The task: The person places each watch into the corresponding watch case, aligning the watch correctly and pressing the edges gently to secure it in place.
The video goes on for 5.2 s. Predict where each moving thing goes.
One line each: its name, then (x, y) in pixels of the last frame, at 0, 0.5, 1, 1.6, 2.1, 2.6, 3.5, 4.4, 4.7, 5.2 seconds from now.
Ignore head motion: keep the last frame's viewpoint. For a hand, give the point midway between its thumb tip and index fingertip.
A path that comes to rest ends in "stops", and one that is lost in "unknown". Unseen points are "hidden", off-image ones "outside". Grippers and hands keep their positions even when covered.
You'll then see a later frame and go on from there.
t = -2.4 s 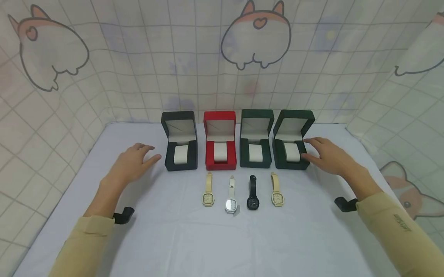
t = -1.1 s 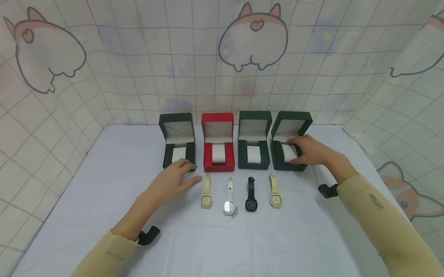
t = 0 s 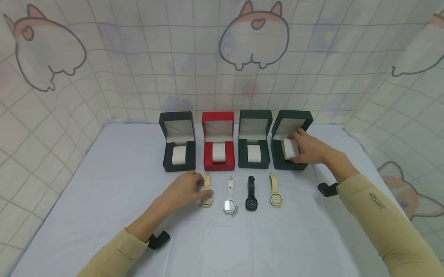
cream watch with square face: (207, 197) (207, 196) (208, 196) (208, 196) (208, 193) (209, 189) (218, 174) (229, 165) (234, 167) (236, 169)
white watch cushion: (289, 148) (291, 146) (292, 143) (290, 144) (289, 146) (287, 147) (266, 154) (247, 162) stops
left hand: (208, 189) (208, 193) (210, 193) (208, 193) (208, 188) (209, 184) (217, 170) (228, 160) (232, 162) (234, 162)
right hand: (286, 148) (287, 145) (288, 143) (287, 144) (286, 145) (286, 146) (266, 154) (247, 161) stops

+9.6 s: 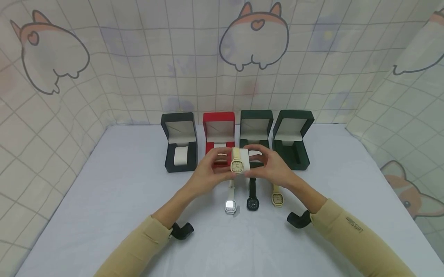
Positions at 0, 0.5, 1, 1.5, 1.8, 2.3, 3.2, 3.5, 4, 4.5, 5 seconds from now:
cream watch with square face: (237, 164) (235, 166) (235, 166) (237, 167) (237, 166) (236, 165) (235, 161) (235, 160) (238, 160) (242, 159) (255, 156)
white watch cushion: (242, 160) (240, 161) (239, 162) (236, 162) (236, 162) (236, 162) (235, 163) (235, 163) (238, 161) (241, 160) (252, 156)
right hand: (243, 160) (242, 161) (241, 162) (239, 162) (239, 162) (238, 161) (237, 161) (237, 161) (239, 160) (243, 159) (254, 156)

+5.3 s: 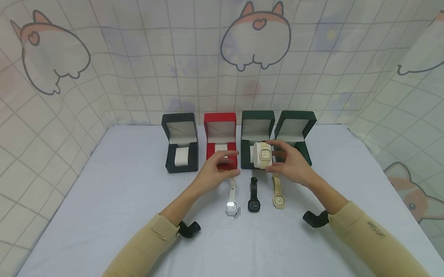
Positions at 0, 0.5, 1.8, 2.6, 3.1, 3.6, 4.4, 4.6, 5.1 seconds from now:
cream watch with square face: (265, 155) (279, 153) (297, 148) (294, 151) (293, 154) (294, 153) (295, 147) stops
white watch cushion: (262, 155) (275, 153) (294, 150) (293, 152) (292, 153) (292, 154) (295, 146) stops
left hand: (237, 162) (238, 165) (236, 170) (236, 172) (235, 173) (235, 174) (234, 176) (233, 178) (230, 184)
right hand: (264, 155) (277, 153) (295, 150) (292, 152) (294, 151) (290, 144) (259, 149) (255, 151) (254, 152)

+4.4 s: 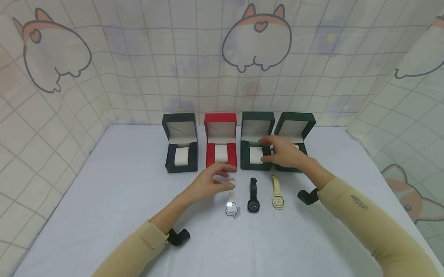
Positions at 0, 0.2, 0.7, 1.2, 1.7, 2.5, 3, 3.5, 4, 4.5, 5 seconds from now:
white watch with silver face: (231, 204) (231, 204) (231, 204) (232, 204) (232, 204) (233, 204) (233, 198) (231, 188) (230, 181) (231, 174) (231, 172)
white watch cushion: (256, 155) (256, 155) (256, 154) (256, 153) (256, 153) (256, 151) (257, 148) (258, 146) (257, 149) (253, 157) (249, 162)
left hand: (234, 177) (233, 178) (230, 184) (231, 192) (231, 196) (232, 197) (232, 190) (230, 182) (229, 175) (229, 168) (229, 166)
right hand: (258, 150) (255, 152) (253, 153) (253, 150) (254, 151) (253, 150) (254, 148) (257, 146) (257, 148) (254, 156) (249, 161)

